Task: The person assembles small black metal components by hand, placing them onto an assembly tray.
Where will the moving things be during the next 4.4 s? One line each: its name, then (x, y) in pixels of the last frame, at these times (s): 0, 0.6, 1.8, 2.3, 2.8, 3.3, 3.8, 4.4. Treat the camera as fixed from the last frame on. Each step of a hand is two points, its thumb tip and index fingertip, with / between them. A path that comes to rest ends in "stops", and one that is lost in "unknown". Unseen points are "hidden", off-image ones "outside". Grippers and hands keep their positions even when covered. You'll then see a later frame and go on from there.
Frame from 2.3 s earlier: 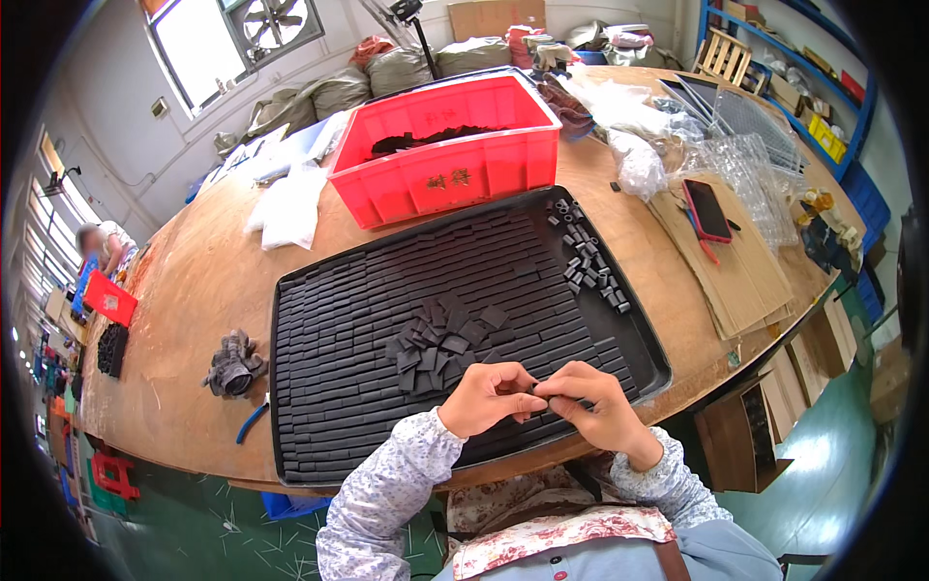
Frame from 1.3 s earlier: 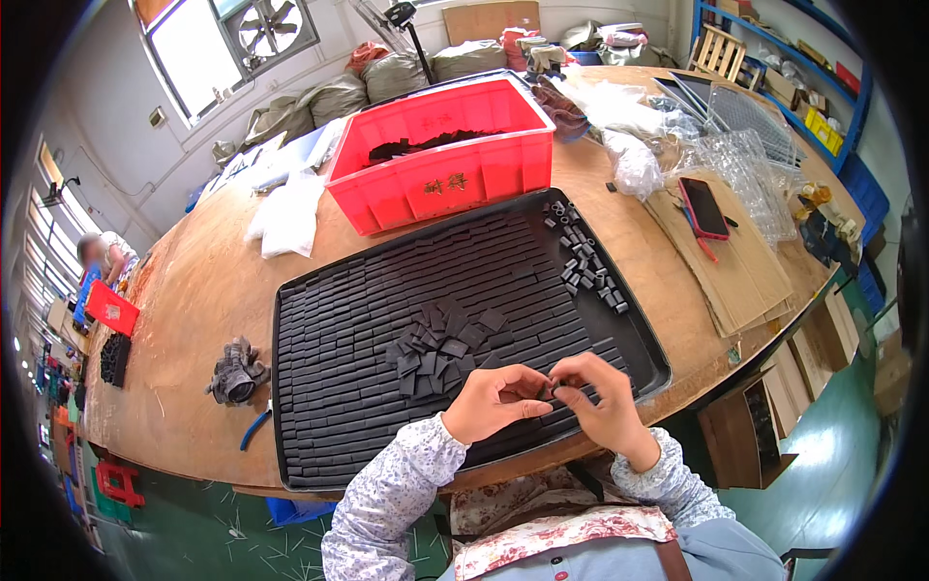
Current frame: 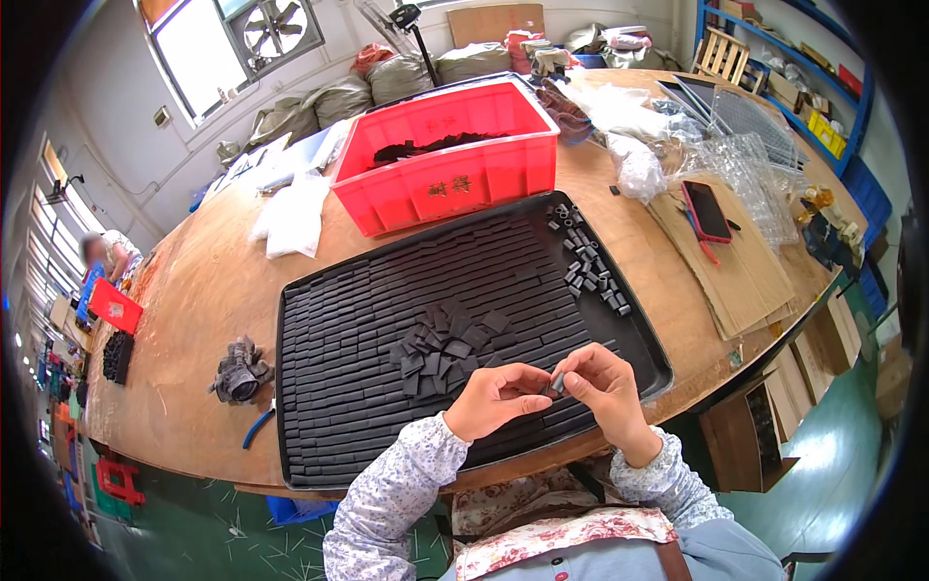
black rubber sleeve: (549, 392) (543, 392) (598, 334) hidden hidden hidden hidden hidden
black rubber sleeve: hidden hidden hidden hidden hidden (554, 332) (574, 346) (570, 366)
left hand: (545, 404)/(548, 382) (539, 397)/(546, 387) (535, 366)/(538, 355) (507, 326)/(503, 318) (536, 333)/(522, 326) (573, 356)/(554, 349) (577, 375)/(570, 355) (573, 382)/(567, 365)
right hand: (565, 379)/(565, 372) (558, 396)/(552, 382) (597, 347)/(600, 343) (635, 314)/(631, 305) (624, 307)/(624, 289) (600, 323)/(602, 317) (572, 349)/(571, 353) (576, 362)/(563, 359)

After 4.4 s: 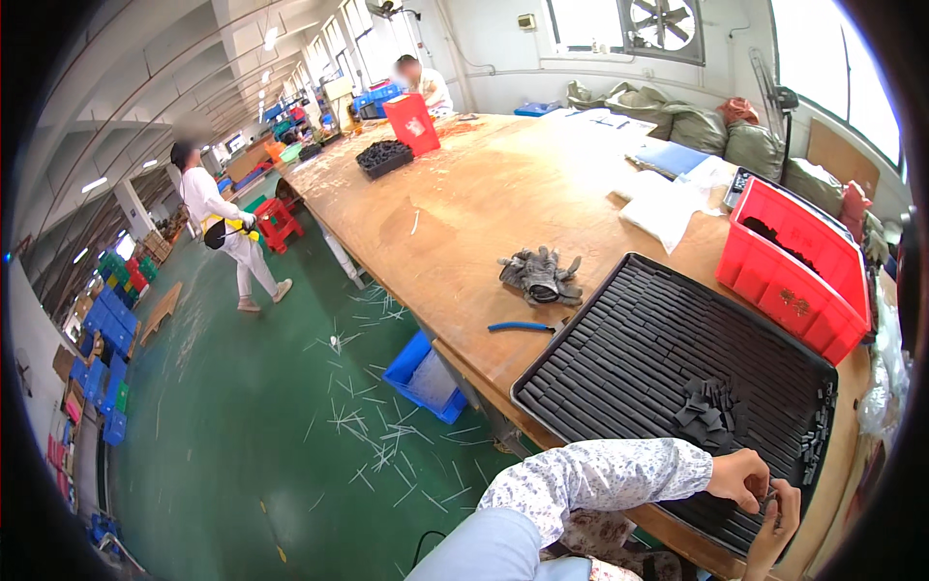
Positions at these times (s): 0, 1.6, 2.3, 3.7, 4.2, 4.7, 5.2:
black rubber sleeve: (766, 497) (795, 495) (795, 495) hidden hidden hidden hidden
black rubber sleeve: hidden (732, 518) (736, 510) (803, 479) hidden hidden hidden
black rubber sleeve: hidden hidden hidden hidden hidden (734, 435) (752, 472)
small grey metal tube: hidden hidden hidden hidden hidden (806, 472) (762, 491)
left hand: (749, 510)/(754, 495) (725, 526)/(737, 515) (729, 516)/(736, 507) (732, 477)/(752, 454) (723, 469)/(734, 453) (725, 439)/(735, 429) (739, 476)/(744, 464)
right hand: (775, 497)/(772, 487) (775, 516)/(780, 515) (762, 510)/(765, 506) (796, 487)/(798, 486) (795, 482)/(802, 472) (797, 497)/(802, 483) (760, 496)/(769, 489)

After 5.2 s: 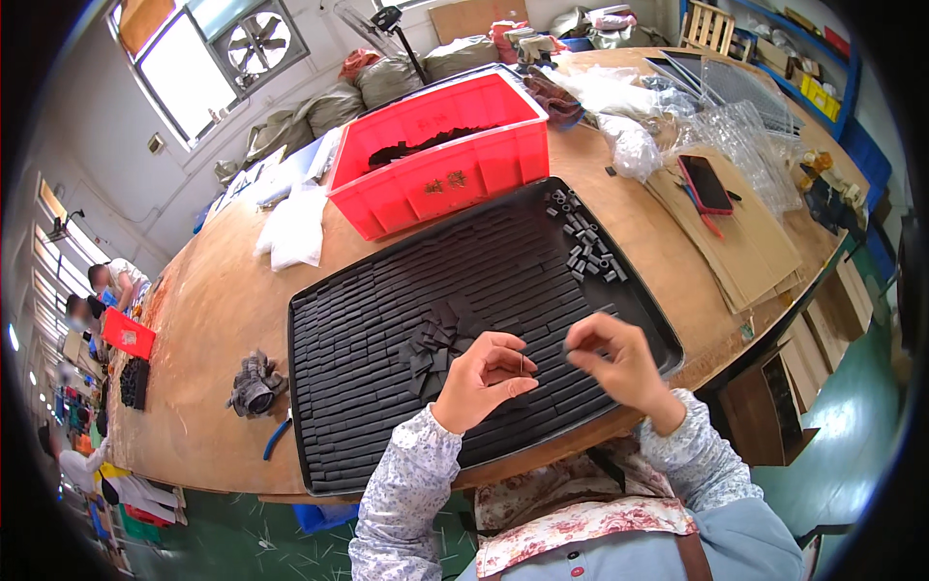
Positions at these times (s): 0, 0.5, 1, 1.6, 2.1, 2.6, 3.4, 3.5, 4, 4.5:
black rubber sleeve: (524, 366) (528, 383) (539, 386) (540, 390) (596, 302) (597, 302) (597, 302) hidden hidden hidden
small grey metal tube: (568, 353) (538, 381) (553, 370) hidden hidden hidden hidden hidden hidden hidden
black rubber sleeve: hidden hidden hidden hidden (501, 376) (516, 377) (529, 381) (526, 382) (534, 380) (536, 384)
small grey metal tube: hidden hidden (625, 292) (625, 292) (630, 308) (633, 321) (540, 376) (540, 375) (539, 369) (547, 371)
left hand: (527, 370)/(522, 356) (539, 389)/(535, 376) (540, 399)/(536, 382) (540, 402)/(540, 387) (518, 382)/(505, 366) (514, 379)/(503, 375) (536, 387)/(534, 366) (537, 390)/(536, 365) (535, 394)/(529, 379) (534, 398)/(535, 375)
right hand: (572, 356)/(573, 345) (552, 380)/(538, 374) (560, 371)/(559, 350) (551, 389)/(549, 384) (606, 299)/(600, 288) (648, 338)/(634, 326) (551, 380)/(543, 366) (555, 384)/(538, 375) (546, 381)/(537, 360) (558, 364)/(552, 357)

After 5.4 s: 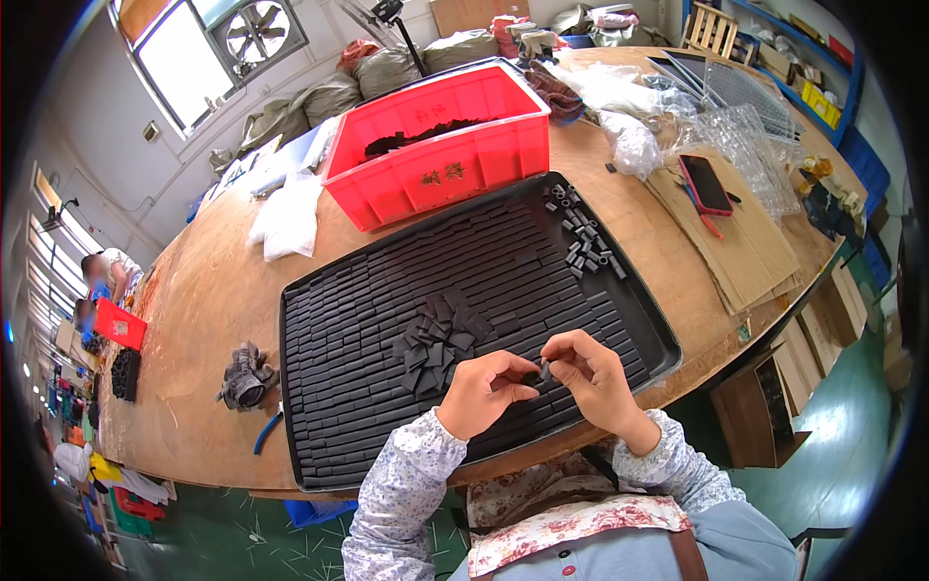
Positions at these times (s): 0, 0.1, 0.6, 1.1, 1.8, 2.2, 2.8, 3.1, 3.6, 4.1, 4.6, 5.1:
black rubber sleeve: (533, 378) (531, 381) (533, 382) (589, 283) hidden hidden hidden hidden hidden hidden hidden hidden
black rubber sleeve: hidden hidden hidden (504, 390) (507, 364) (512, 369) (507, 373) (518, 378) (539, 358) hidden hidden hidden
small grey metal tube: hidden hidden hidden hidden (615, 263) (616, 266) (577, 335) (545, 356) hidden hidden hidden hidden
small grey metal tube: hidden hidden hidden hidden hidden hidden hidden hidden hidden (589, 264) (587, 304) (547, 375)
left hand: (529, 388)/(531, 368) (527, 387)/(530, 370) (531, 386)/(535, 373) (526, 404)/(511, 383) (514, 373)/(501, 369) (512, 374)/(498, 374) (520, 381)/(510, 362) (523, 391)/(515, 378) (534, 393)/(534, 371) (530, 398)/(518, 386) (513, 371)/(506, 373) (529, 392)/(513, 384)
right hand: (551, 368)/(549, 353) (550, 366)/(548, 354) (545, 379)/(547, 372) (598, 284)/(593, 282) (616, 290)/(615, 270) (623, 294)/(617, 277) (581, 333)/(584, 328) (548, 364)/(553, 350) (551, 351)/(554, 349) (594, 273)/(592, 262) (589, 310)/(588, 298) (551, 381)/(560, 369)

